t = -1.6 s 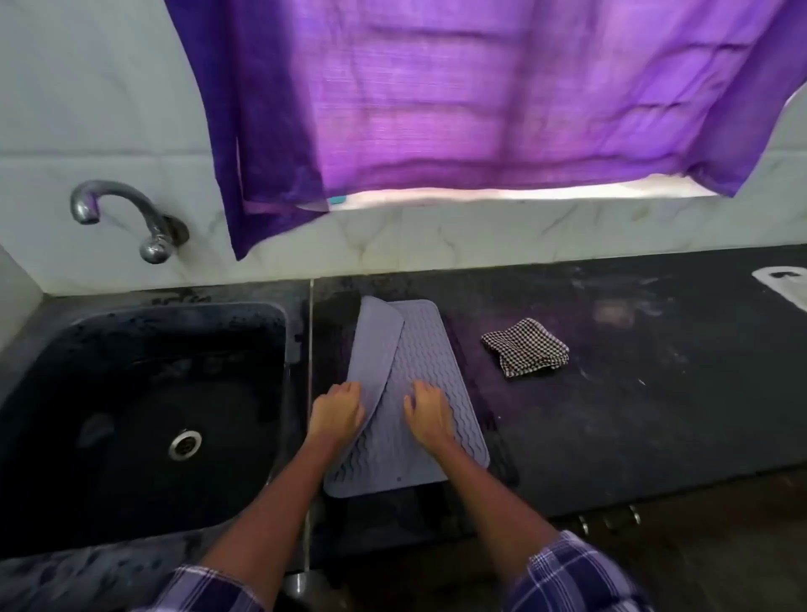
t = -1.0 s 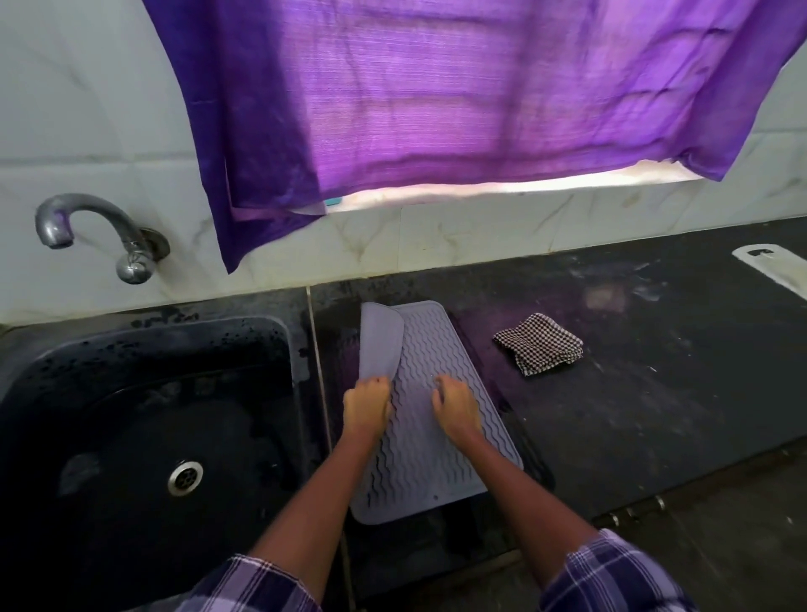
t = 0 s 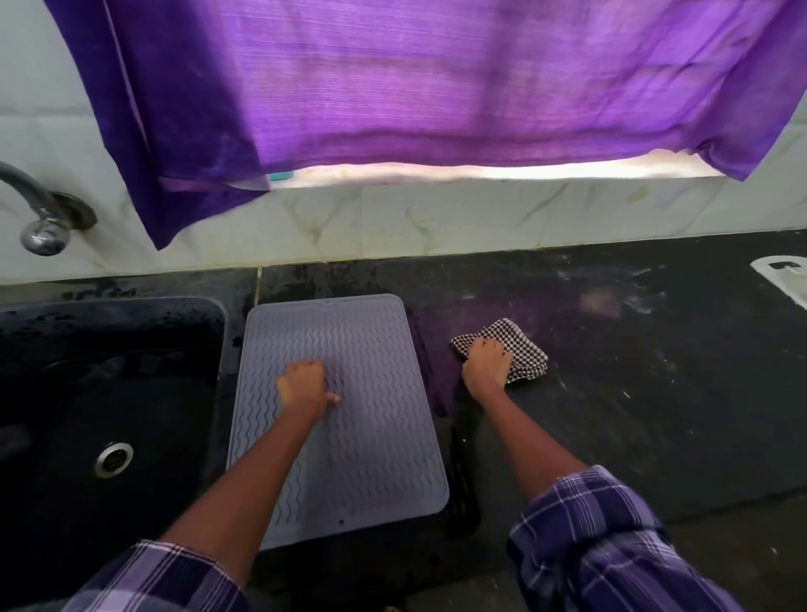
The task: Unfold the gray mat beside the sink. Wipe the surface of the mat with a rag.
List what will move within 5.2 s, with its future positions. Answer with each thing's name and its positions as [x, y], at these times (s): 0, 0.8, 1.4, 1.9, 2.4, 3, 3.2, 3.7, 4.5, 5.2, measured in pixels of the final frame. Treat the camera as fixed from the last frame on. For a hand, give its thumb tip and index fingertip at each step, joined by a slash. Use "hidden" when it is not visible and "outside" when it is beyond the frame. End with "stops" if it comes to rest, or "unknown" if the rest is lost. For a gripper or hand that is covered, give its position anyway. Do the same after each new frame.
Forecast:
black-and-white checkered rag: [504, 350] [316, 349] [289, 334] [284, 318] [284, 340] [272, 321] [274, 330] [271, 360] [270, 361] [272, 395]
left hand: [336, 394]/[313, 369] [292, 322]/[296, 317] [223, 344]/[236, 342] [247, 335]/[246, 294] [251, 344]/[244, 299] [223, 347]/[242, 302] [220, 345]/[245, 302] [232, 338]/[253, 308] [231, 359]/[251, 340] [246, 368]/[254, 340]
right hand: [471, 356]/[479, 346] [315, 303]/[303, 315] [294, 323]/[300, 321] [264, 325]/[267, 309] [276, 346]/[266, 336] [253, 329]/[249, 317] [259, 336]/[251, 327] [261, 365]/[250, 356] [262, 361]/[258, 357] [271, 400]/[258, 394]

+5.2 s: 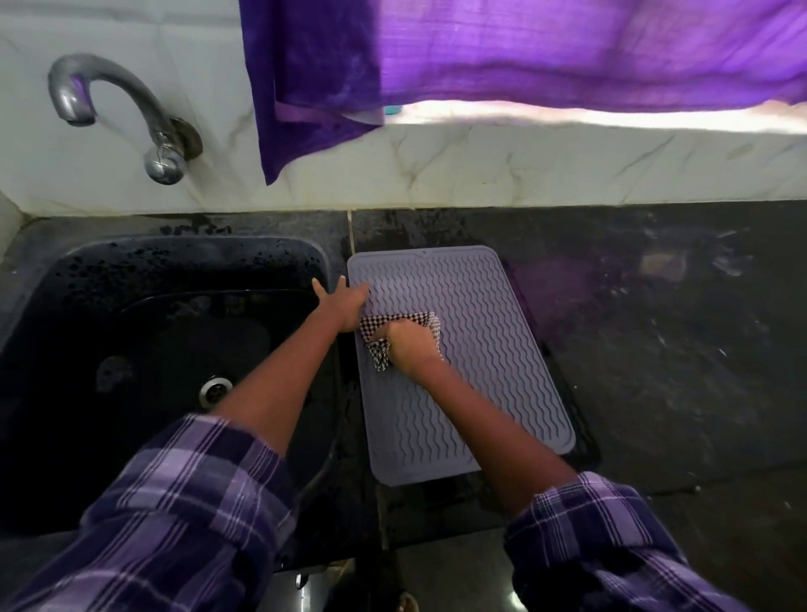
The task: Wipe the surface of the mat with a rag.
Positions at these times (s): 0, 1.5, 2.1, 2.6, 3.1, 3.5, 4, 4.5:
black-and-white checkered rag: [398, 336] [396, 381] [425, 497] [422, 405] [461, 465] [417, 285] [396, 269] [404, 307]
left hand: [361, 310]/[362, 284] [342, 349]/[354, 337] [345, 365]/[362, 323] [368, 382]/[362, 339] [370, 385]/[361, 351] [356, 329]/[352, 302] [365, 314]/[360, 262] [367, 313]/[359, 274]
right hand: [395, 341]/[376, 336] [391, 389]/[374, 382] [426, 477]/[422, 492] [416, 408]/[389, 399] [456, 446]/[456, 462] [423, 272]/[416, 272] [382, 264]/[377, 263] [397, 295]/[399, 296]

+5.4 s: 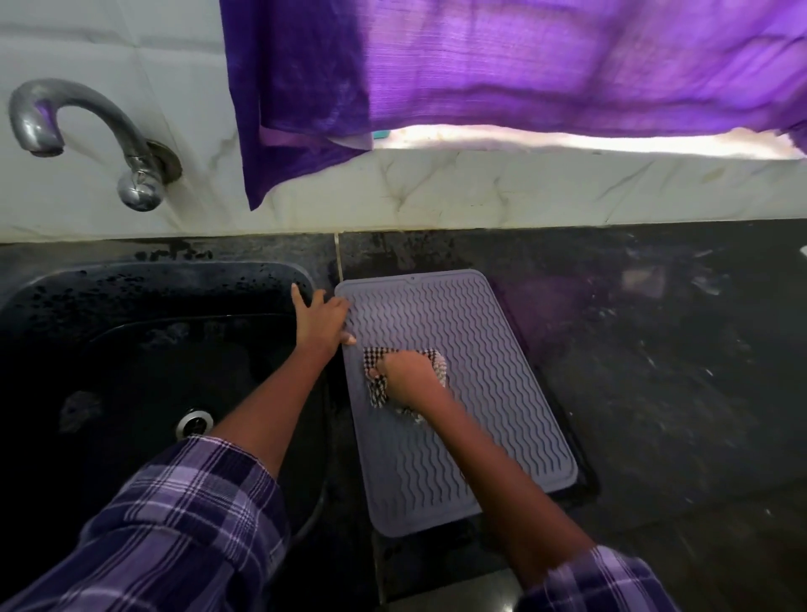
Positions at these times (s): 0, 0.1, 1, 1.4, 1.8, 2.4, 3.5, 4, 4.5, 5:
black-and-white checkered rag: [402, 374] [407, 391] [416, 431] [465, 487] [425, 458] [460, 404] [477, 513] [441, 379] [413, 298] [421, 319]
left hand: [353, 336]/[344, 308] [351, 341]/[348, 327] [373, 427]/[357, 375] [358, 441]/[358, 389] [353, 449]/[363, 417] [398, 492]/[359, 451] [386, 493]/[357, 430] [358, 390]/[352, 376] [369, 350]/[364, 298] [370, 339]/[361, 317]
right hand: [389, 375]/[388, 368] [396, 395]/[392, 387] [415, 428]/[408, 416] [461, 449]/[467, 472] [408, 471]/[397, 457] [469, 400]/[460, 385] [478, 494]/[471, 491] [448, 363]/[438, 364] [402, 303]/[388, 293] [408, 327]/[393, 320]

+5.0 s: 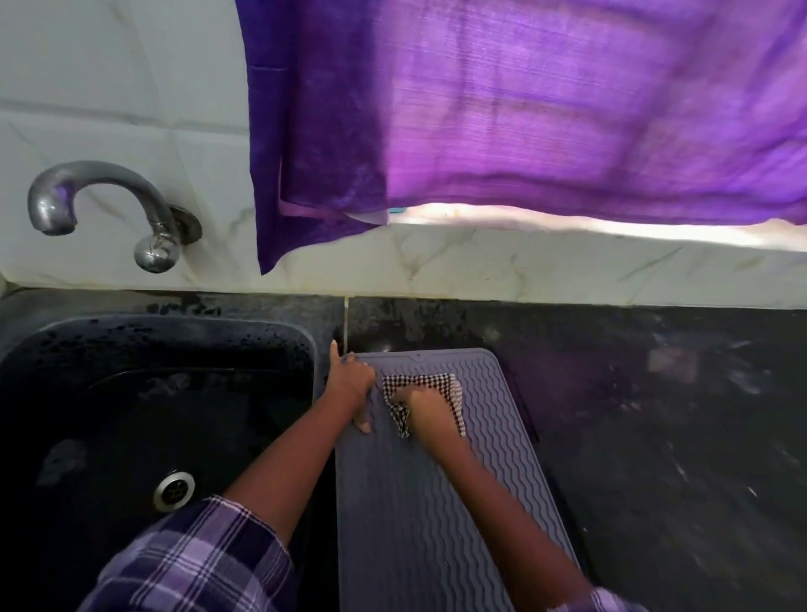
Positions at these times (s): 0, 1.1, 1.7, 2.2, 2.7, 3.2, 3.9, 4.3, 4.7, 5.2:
black-and-white checkered rag: [422, 399] [436, 468] [435, 467] outside [432, 547] outside [502, 609] outside [485, 607] [514, 510]
left hand: [366, 416]/[360, 389] [366, 429]/[366, 371] [385, 512]/[371, 432] [387, 505]/[362, 429] [370, 552]/[373, 500] [373, 556]/[366, 513] [419, 610]/[404, 520] [418, 611]/[404, 523] outside/[396, 533] [389, 533]/[390, 497]
right hand: [407, 406]/[393, 396] [444, 456]/[430, 465] [435, 463]/[419, 448] [468, 606]/[472, 610] [409, 546]/[401, 524] outside [478, 609]/[466, 584] [537, 607]/outside outside/[455, 588] [502, 489]/[500, 484]

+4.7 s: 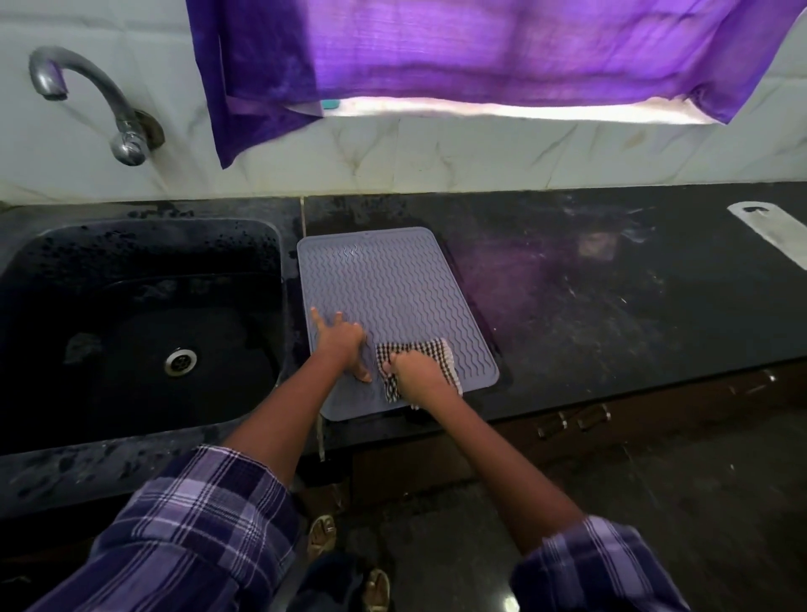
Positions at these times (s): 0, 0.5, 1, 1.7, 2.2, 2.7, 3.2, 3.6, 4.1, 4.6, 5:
black-and-white checkered rag: [417, 367] [429, 296] [400, 222] [406, 264] [392, 221] [410, 270] [426, 295] [407, 287] [434, 365] [429, 317] [434, 385]
left hand: [372, 381]/[354, 341] [345, 330]/[346, 315] [358, 272]/[349, 251] [370, 286]/[359, 262] [367, 284]/[360, 251] [368, 286]/[361, 254] [369, 292]/[363, 274] [386, 329]/[369, 288] [387, 341]/[375, 298] [394, 361]/[369, 330] [393, 368]/[366, 336]
right hand: [402, 372]/[397, 363] [421, 284]/[418, 280] [402, 227]/[388, 216] [401, 264]/[390, 263] [400, 217]/[390, 216] [398, 267]/[392, 267] [421, 276]/[421, 285] [406, 293]/[388, 286] [433, 349]/[432, 346] [432, 302]/[421, 302] [432, 376]/[430, 362]

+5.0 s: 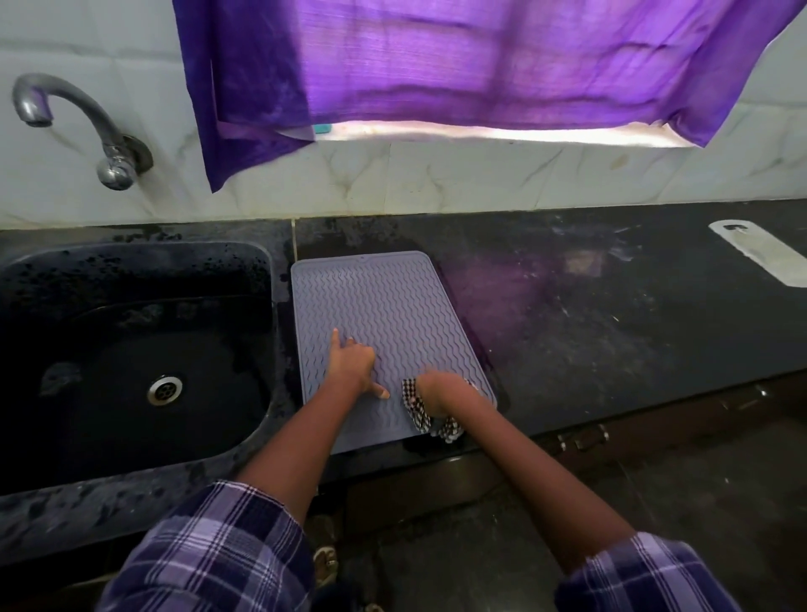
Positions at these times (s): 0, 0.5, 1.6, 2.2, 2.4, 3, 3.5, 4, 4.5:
black-and-white checkered rag: [431, 411] [443, 343] [491, 422] [444, 350] [436, 331] [385, 313] [409, 237] [406, 267] [398, 263]
left hand: [389, 394]/[360, 361] [388, 397]/[364, 368] [389, 398]/[366, 354] [410, 322]/[418, 327] [398, 308]/[413, 312] [381, 297]/[372, 287] [372, 297]/[364, 264] [369, 306]/[362, 261] [369, 306]/[360, 261]
right hand: [429, 402]/[426, 387] [447, 321]/[440, 330] [466, 414]/[462, 407] [442, 350]/[430, 333] [440, 334]/[430, 312] [385, 286]/[382, 295] [407, 241]/[400, 228] [399, 272]/[387, 267] [391, 262]/[377, 260]

